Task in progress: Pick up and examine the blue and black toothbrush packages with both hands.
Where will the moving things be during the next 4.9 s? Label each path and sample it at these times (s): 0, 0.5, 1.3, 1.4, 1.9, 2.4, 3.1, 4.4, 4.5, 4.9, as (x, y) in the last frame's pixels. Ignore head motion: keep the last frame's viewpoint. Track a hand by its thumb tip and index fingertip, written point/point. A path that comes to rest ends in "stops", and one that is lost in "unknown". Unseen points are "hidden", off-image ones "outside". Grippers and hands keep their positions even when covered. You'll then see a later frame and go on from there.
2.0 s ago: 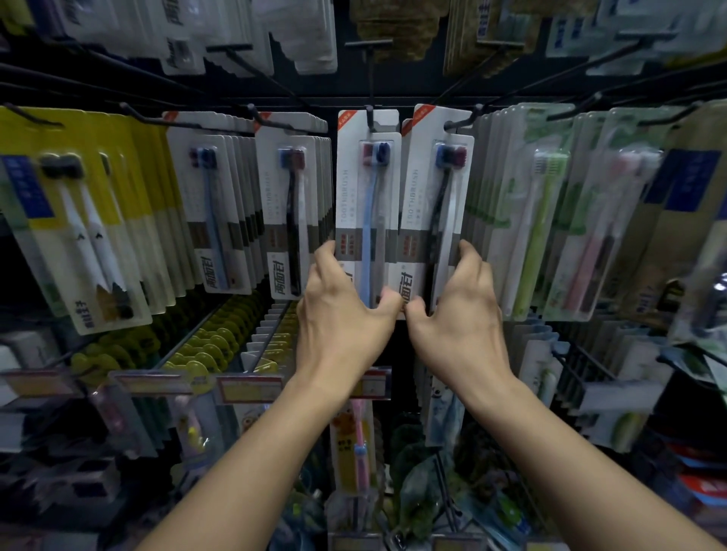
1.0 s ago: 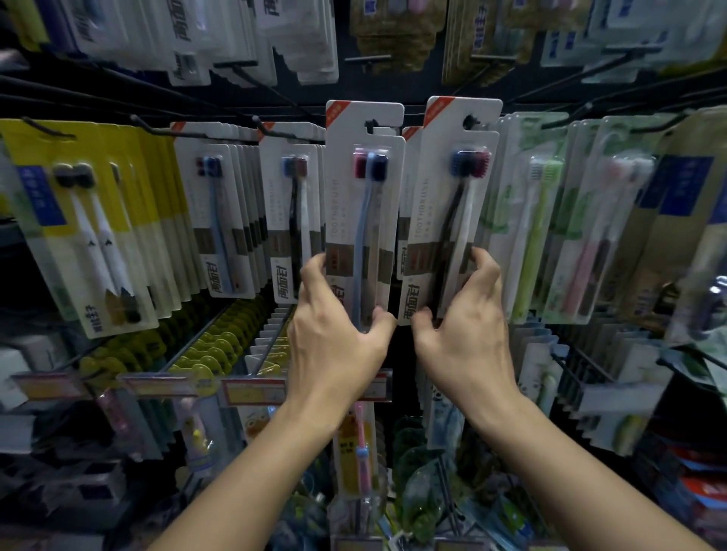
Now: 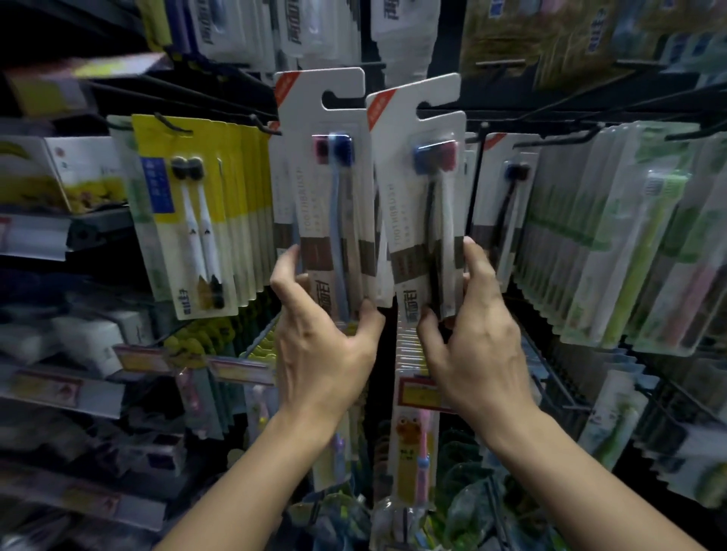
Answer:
blue toothbrush package: (327, 199) (283, 211) (270, 212) (269, 216) (264, 210) (274, 225) (290, 217) (294, 212) stops
black toothbrush package: (423, 204) (374, 213) (367, 215) (366, 220) (363, 224) (361, 225) (353, 227) (368, 219) stops
left hand: (373, 297)/(298, 250) (323, 293)/(256, 248) (306, 295)/(239, 246) (306, 296)/(240, 247) (298, 293)/(233, 245) (299, 300)/(244, 252) (306, 278)/(268, 228) (314, 278)/(276, 228) (313, 278)/(276, 229) (312, 281)/(265, 236)
right hand: (428, 311)/(473, 239) (398, 312)/(431, 238) (385, 314)/(421, 245) (383, 317)/(420, 248) (380, 316)/(418, 247) (375, 319)/(411, 248) (356, 300)/(389, 235) (375, 280)/(391, 262) (378, 280)/(393, 270) (383, 278)/(396, 287)

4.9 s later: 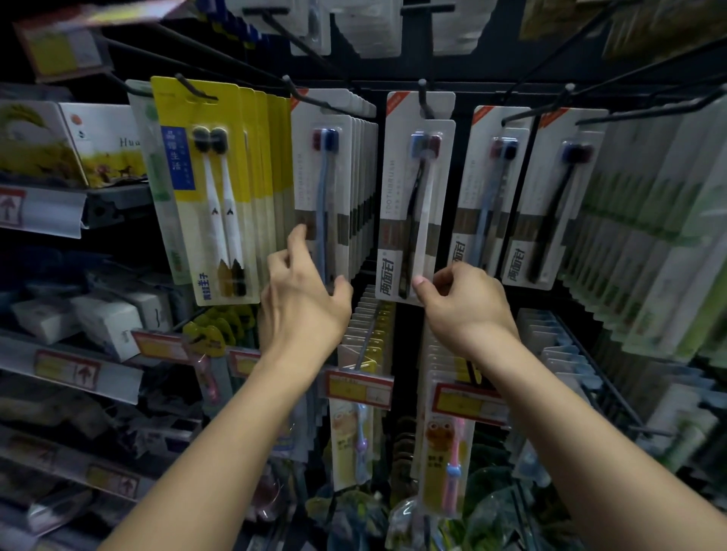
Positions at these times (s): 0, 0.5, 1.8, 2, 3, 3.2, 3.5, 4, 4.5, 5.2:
blue toothbrush package: (487, 191) (487, 191) (487, 191) (487, 191) (489, 190) (490, 192) (491, 195) (495, 199) (503, 201) (502, 203)
left hand: (341, 270)/(291, 219) (345, 271)/(302, 235) (504, 286)/(489, 261) (519, 281)/(492, 250) (503, 300)/(497, 250) (503, 300)/(498, 253) (498, 302)/(497, 265) (484, 288)/(506, 261) (525, 261)/(472, 225) (522, 260)/(474, 255)
right hand: (419, 270)/(431, 281) (421, 281)/(438, 282) (521, 284)/(542, 272) (523, 283)/(547, 263) (507, 299)/(530, 247) (509, 305)/(528, 263) (521, 304)/(535, 271) (549, 288)/(551, 264) (540, 270)/(579, 234) (542, 270)/(577, 260)

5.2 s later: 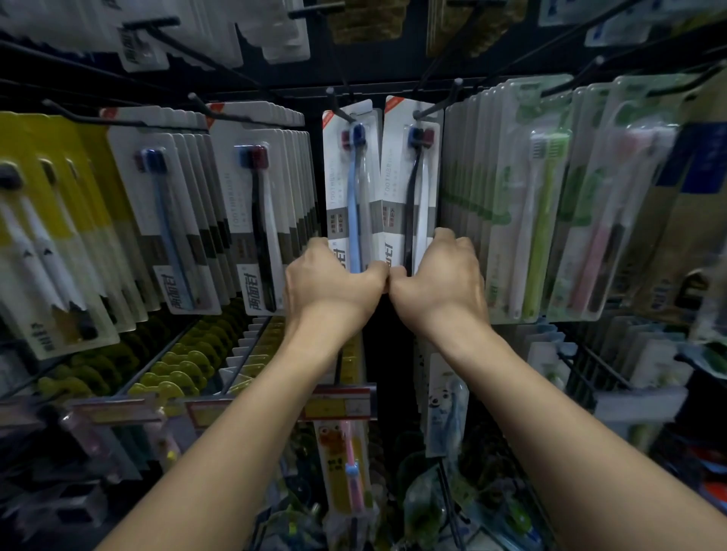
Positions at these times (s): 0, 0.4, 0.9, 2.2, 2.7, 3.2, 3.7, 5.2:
blue toothbrush package: (353, 201) (349, 206) (344, 210) (333, 215) (324, 195) (258, 194) (149, 208) (111, 226)
black toothbrush package: (410, 198) (411, 197) (417, 208) (429, 198) (423, 183) (364, 183) (270, 198) (262, 225)
left hand: (376, 254)/(338, 255) (368, 263)/(313, 240) (369, 282)/(305, 244) (359, 310)/(292, 270) (346, 306)/(268, 261) (290, 303)/(207, 266) (208, 307)/(124, 284) (177, 311)/(82, 280)
right hand: (398, 260)/(430, 246) (388, 271)/(440, 238) (398, 290)/(446, 257) (392, 295)/(441, 250) (382, 297)/(428, 252) (346, 305)/(391, 250) (302, 314)/(329, 253) (282, 321)/(307, 263)

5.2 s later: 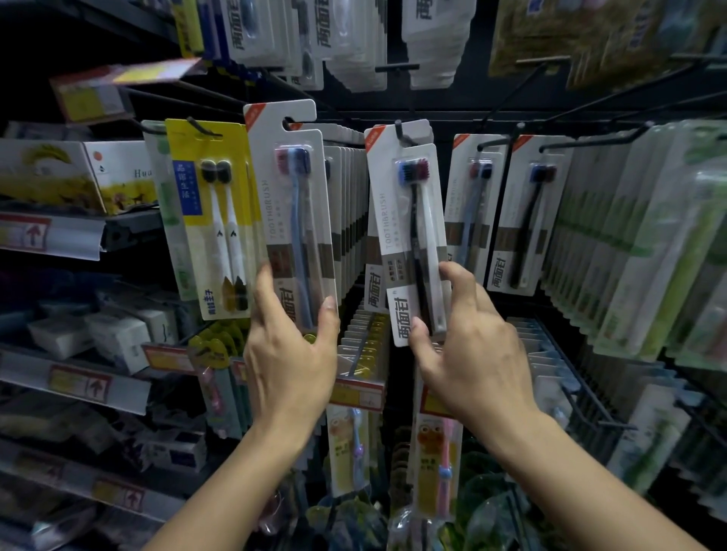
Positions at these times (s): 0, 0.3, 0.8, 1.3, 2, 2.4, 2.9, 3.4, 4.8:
blue toothbrush package: (293, 219) (300, 225) (304, 226) (308, 222) (309, 215) stops
black toothbrush package: (409, 233) (409, 233) (403, 232) (399, 226) (394, 220) stops
left hand: (331, 297)/(264, 260) (329, 297)/(263, 261) (321, 289)/(263, 246) (325, 284)/(269, 244) (333, 304)/(295, 275) (352, 309)/(330, 287) (392, 309)/(383, 305) (463, 316)/(462, 319) (485, 277)/(468, 266)
right hand: (415, 320)/(444, 271) (415, 321)/(442, 271) (398, 321)/(435, 261) (389, 332)/(426, 258) (383, 340)/(410, 272) (397, 351)/(411, 301) (414, 357)/(430, 348) (472, 355)/(484, 356) (485, 293)/(509, 260)

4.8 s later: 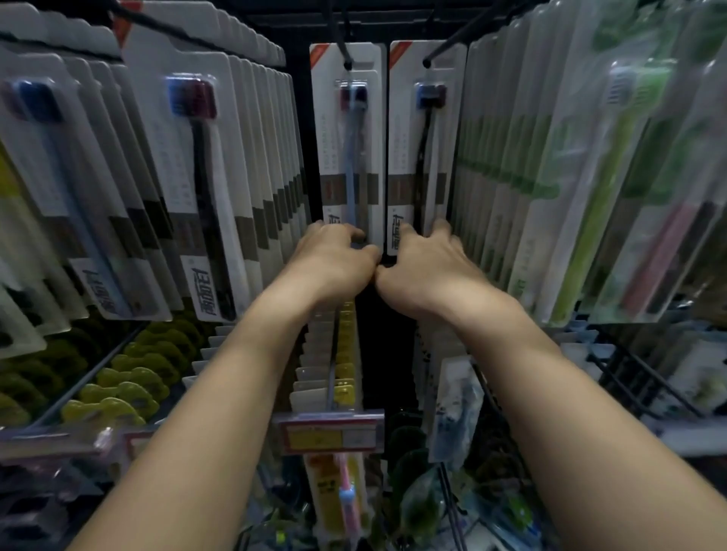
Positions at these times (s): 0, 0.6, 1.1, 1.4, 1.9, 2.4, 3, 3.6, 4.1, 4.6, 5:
blue toothbrush package: (350, 151) (351, 150) (349, 152) (347, 155) (343, 165) (343, 169) (341, 172) (343, 187) (333, 195) (328, 195) (323, 189)
black toothbrush package: (424, 150) (418, 152) (410, 154) (414, 157) (418, 162) (419, 161) (418, 167) (447, 183) (454, 187) (462, 183) (485, 173)
left hand: (378, 241)/(361, 229) (376, 237)/(354, 225) (357, 227)/(347, 211) (356, 228)/(338, 210) (364, 227)/(334, 212) (374, 225)/(334, 215) (376, 235)/(332, 230) (387, 264)/(336, 255) (376, 294)/(319, 281) (378, 307)/(320, 298) (373, 321)/(313, 310)
right hand: (377, 263)/(407, 216) (373, 258)/(406, 228) (377, 235)/(396, 223) (389, 224)/(425, 200) (393, 226)/(438, 196) (405, 226)/(439, 199) (408, 239)/(447, 204) (432, 266)/(479, 234) (433, 300)/(493, 255) (428, 312)/(496, 271) (436, 320)/(512, 280)

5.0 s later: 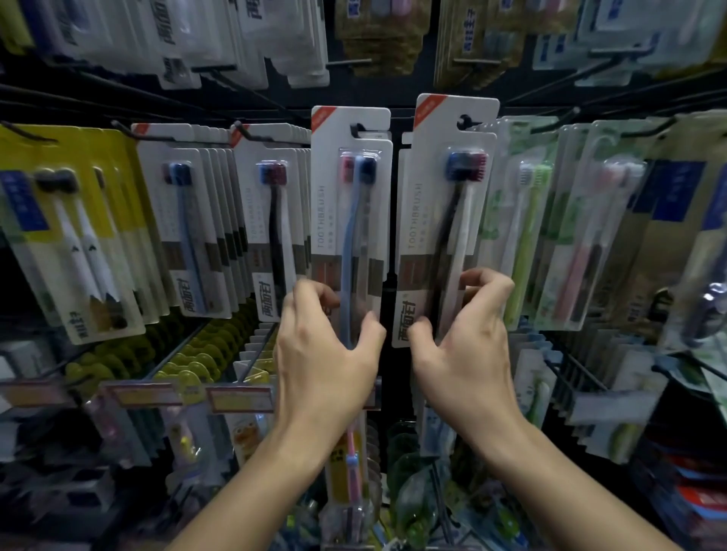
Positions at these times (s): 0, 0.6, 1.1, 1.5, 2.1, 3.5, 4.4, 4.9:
blue toothbrush package: (349, 229) (280, 226) (162, 228) (115, 234) (113, 238) (158, 232) (165, 224) (165, 225)
black toothbrush package: (444, 223) (406, 222) (304, 227) (267, 232) (267, 228) (262, 232) (266, 225) (268, 227)
left hand: (376, 310)/(339, 302) (318, 314)/(279, 309) (221, 310)/(177, 313) (175, 311)/(135, 314) (162, 309)/(126, 310) (194, 291)/(160, 278) (201, 308)/(171, 291) (227, 313)/(205, 297)
right hand: (416, 313)/(459, 285) (382, 321)/(426, 283) (308, 335)/(339, 284) (275, 331)/(303, 278) (267, 329)/(299, 276) (256, 341)/(297, 254) (262, 345)/(297, 267) (269, 350)/(297, 283)

